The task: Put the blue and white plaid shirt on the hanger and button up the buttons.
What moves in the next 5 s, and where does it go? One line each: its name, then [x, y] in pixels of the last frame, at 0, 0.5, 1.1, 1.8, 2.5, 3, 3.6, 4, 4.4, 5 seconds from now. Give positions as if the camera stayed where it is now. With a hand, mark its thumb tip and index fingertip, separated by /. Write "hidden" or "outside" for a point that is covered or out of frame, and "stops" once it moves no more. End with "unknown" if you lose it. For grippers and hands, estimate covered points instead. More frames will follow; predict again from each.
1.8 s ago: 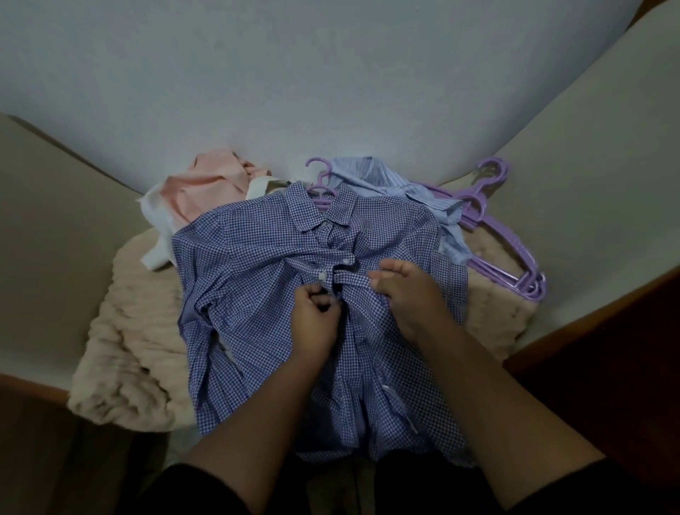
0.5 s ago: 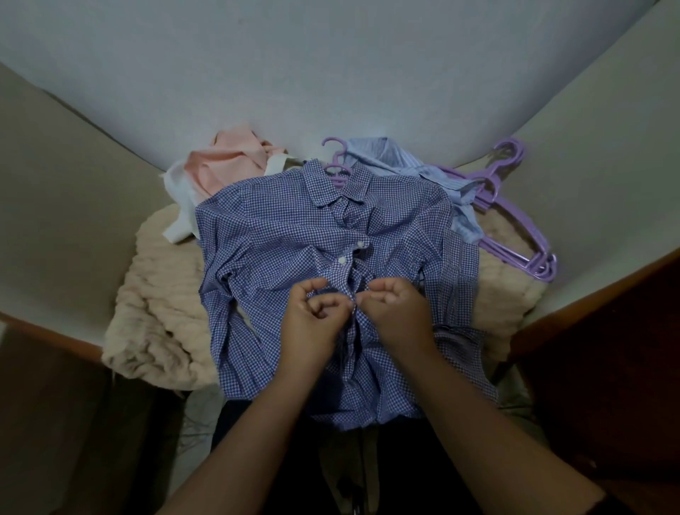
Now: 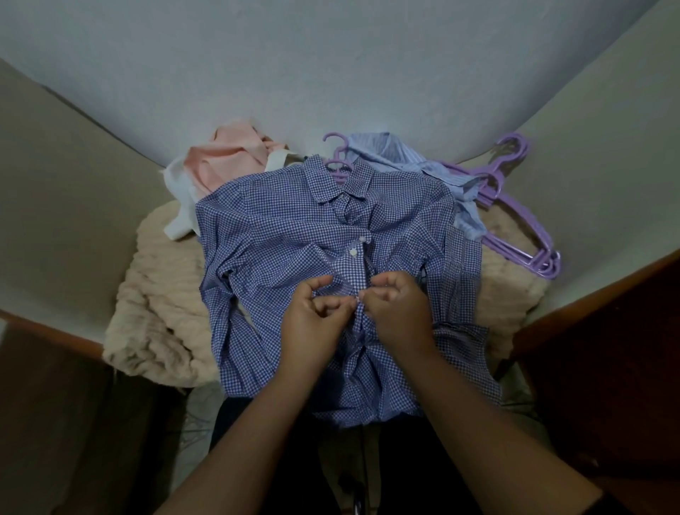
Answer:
blue and white plaid shirt: [345, 285] [342, 283] [341, 272] [338, 255] [343, 258] stops
left hand: [356, 299]/[334, 277] [322, 288]/[296, 266] [267, 199]/[241, 182] [308, 195]/[298, 171] [337, 235]/[319, 224] [349, 242]/[324, 219] [352, 240]/[338, 224] [347, 242]/[334, 221] [353, 240]/[336, 221] [355, 239]/[334, 225]
right hand: [362, 287]/[371, 278] [368, 277]/[377, 259] [396, 195]/[404, 181] [399, 207]/[408, 188] [364, 233]/[378, 214] [354, 234]/[367, 217] [358, 233]/[370, 222] [357, 234]/[371, 225] [352, 233]/[367, 224] [363, 238]/[388, 233]

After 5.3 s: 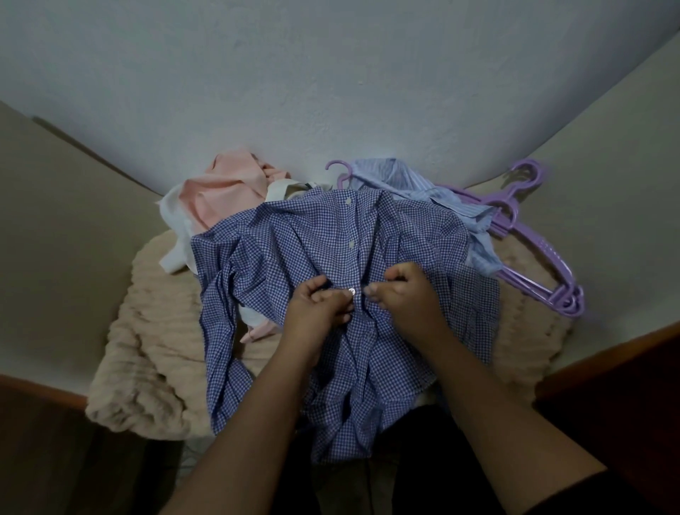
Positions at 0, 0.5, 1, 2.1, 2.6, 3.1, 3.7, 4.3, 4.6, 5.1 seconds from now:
purple plastic hanger: [345, 183] [345, 183] [345, 183] [345, 183] [345, 183] [345, 183] [345, 183] [345, 183] [345, 183] [341, 197]
left hand: [349, 292]/[329, 279] [363, 335]/[351, 323] [357, 344]/[338, 334] [350, 346]/[334, 328] [366, 357]/[343, 333] [361, 351]/[360, 343] [356, 348]/[354, 343] [341, 243]/[340, 234] [322, 157]/[324, 154] [341, 194]/[329, 187]
right hand: [368, 284]/[387, 281] [404, 321]/[408, 305] [377, 336]/[385, 321] [367, 342]/[383, 327] [368, 341]/[381, 328] [376, 339]/[367, 330] [373, 341]/[366, 331] [372, 248]/[365, 240] [370, 171]/[365, 167] [345, 191]/[345, 172]

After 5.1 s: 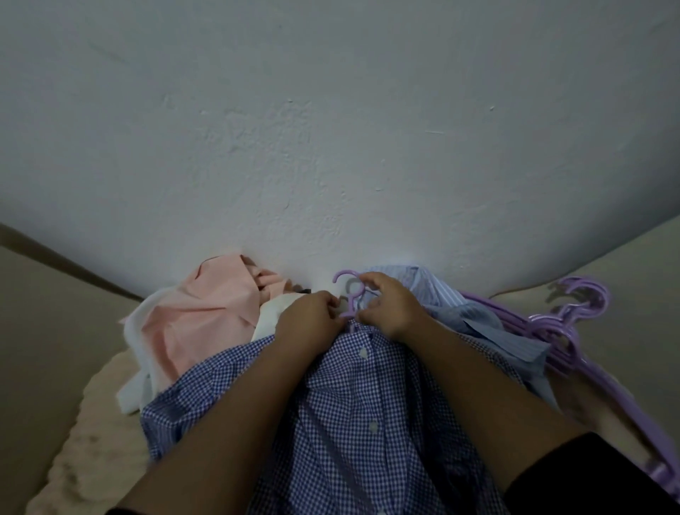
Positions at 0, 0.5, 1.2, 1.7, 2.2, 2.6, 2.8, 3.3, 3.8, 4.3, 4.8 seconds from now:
purple plastic hanger: [352, 314] [365, 300] hidden hidden hidden hidden hidden hidden hidden hidden hidden
left hand: [352, 314]/[337, 300] [355, 284]/[348, 252] unknown
right hand: [357, 312]/[357, 285] [354, 271]/[375, 168] unknown

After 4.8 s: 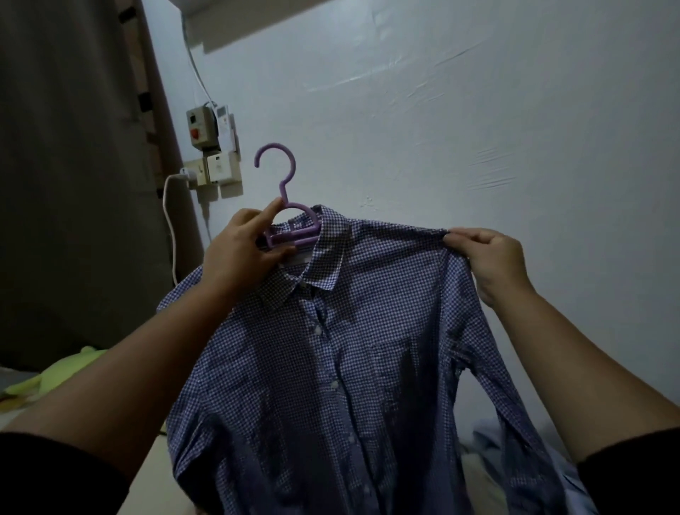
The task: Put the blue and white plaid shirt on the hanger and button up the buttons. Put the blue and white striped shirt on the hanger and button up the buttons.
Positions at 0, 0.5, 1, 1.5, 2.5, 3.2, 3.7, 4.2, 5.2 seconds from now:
blue and white plaid shirt: [340, 377] [281, 338] [216, 331] [204, 352] [211, 462] stops
purple plastic hanger: [292, 233] [293, 252] [235, 296] [186, 316] hidden hidden hidden hidden hidden
light blue striped shirt: hidden hidden hidden hidden outside outside outside outside [519, 484]
left hand: [288, 244]/[278, 193] [290, 258]/[277, 214] [236, 299]/[221, 271] [190, 320]/[175, 316] [286, 366]/[270, 334] [427, 457]/[410, 405] [520, 486]/[495, 438] [535, 501]/[531, 497] [477, 367]/[479, 378]
right hand: [442, 239]/[444, 234] [374, 263]/[384, 236] [292, 313]/[307, 290] [254, 340]/[267, 319] [293, 369]/[307, 342] [458, 456]/[476, 423] [555, 496]/[574, 474] outside/[586, 513] [573, 408]/[560, 409]

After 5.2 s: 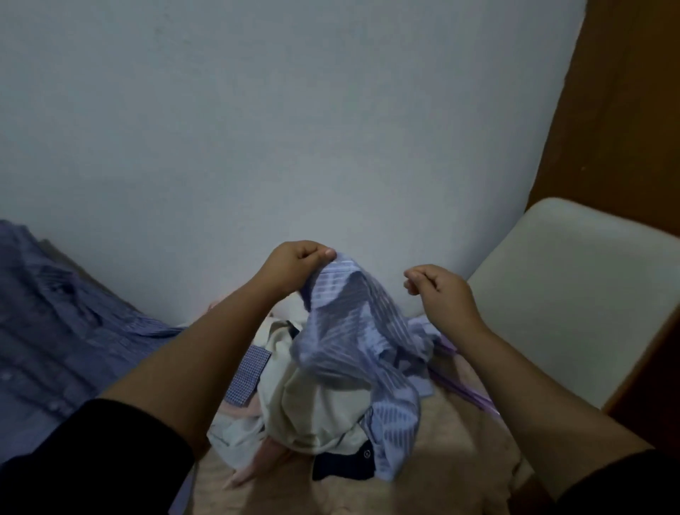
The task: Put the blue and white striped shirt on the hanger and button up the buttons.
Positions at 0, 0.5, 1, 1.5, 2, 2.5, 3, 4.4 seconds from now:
light blue striped shirt: [361, 345] [337, 342] [354, 345] [361, 391] [258, 374] [214, 365] [296, 312] [316, 421]
left hand: [331, 251]/[333, 262] [327, 222]/[326, 222] [296, 216]/[287, 238] [261, 269]/[280, 240] [125, 186]/[148, 179] [56, 172]/[65, 141] [67, 52]/outside [262, 360]/[259, 332]
right hand: [412, 273]/[402, 277] [345, 231]/[345, 237] [378, 245]/[378, 247] [307, 283]/[303, 277] [249, 290]/[230, 280] [298, 286]/[270, 248] [468, 119]/[430, 83] [366, 357]/[354, 327]

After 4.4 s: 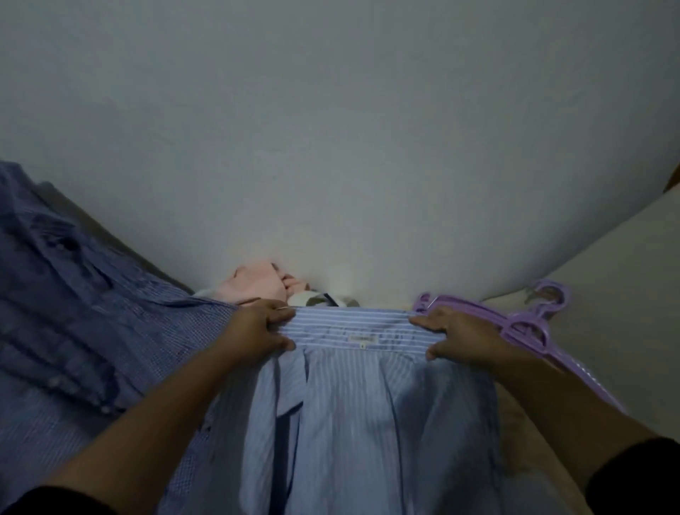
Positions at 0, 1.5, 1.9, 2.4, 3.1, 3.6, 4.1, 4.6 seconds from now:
light blue striped shirt: [356, 419] [363, 452] [363, 452] [363, 452] [361, 472] [361, 487] [367, 495] [358, 483]
purple plastic hanger: [525, 333] [525, 333] [560, 340] [536, 362] [454, 393] [442, 412] [386, 403] [359, 376]
left hand: [294, 347]/[292, 310] [391, 394]/[365, 362] [393, 394]/[367, 357] [371, 392]/[358, 358] [290, 345]/[275, 329] [283, 359]/[300, 341] [327, 386]/[337, 337] [357, 378]/[345, 330]
right hand: [425, 354]/[410, 313] [532, 409]/[568, 390] [538, 419]/[575, 377] [504, 414]/[531, 373] [468, 431]/[489, 362] [468, 433]/[480, 353] [421, 422]/[428, 347] [400, 414]/[403, 342]

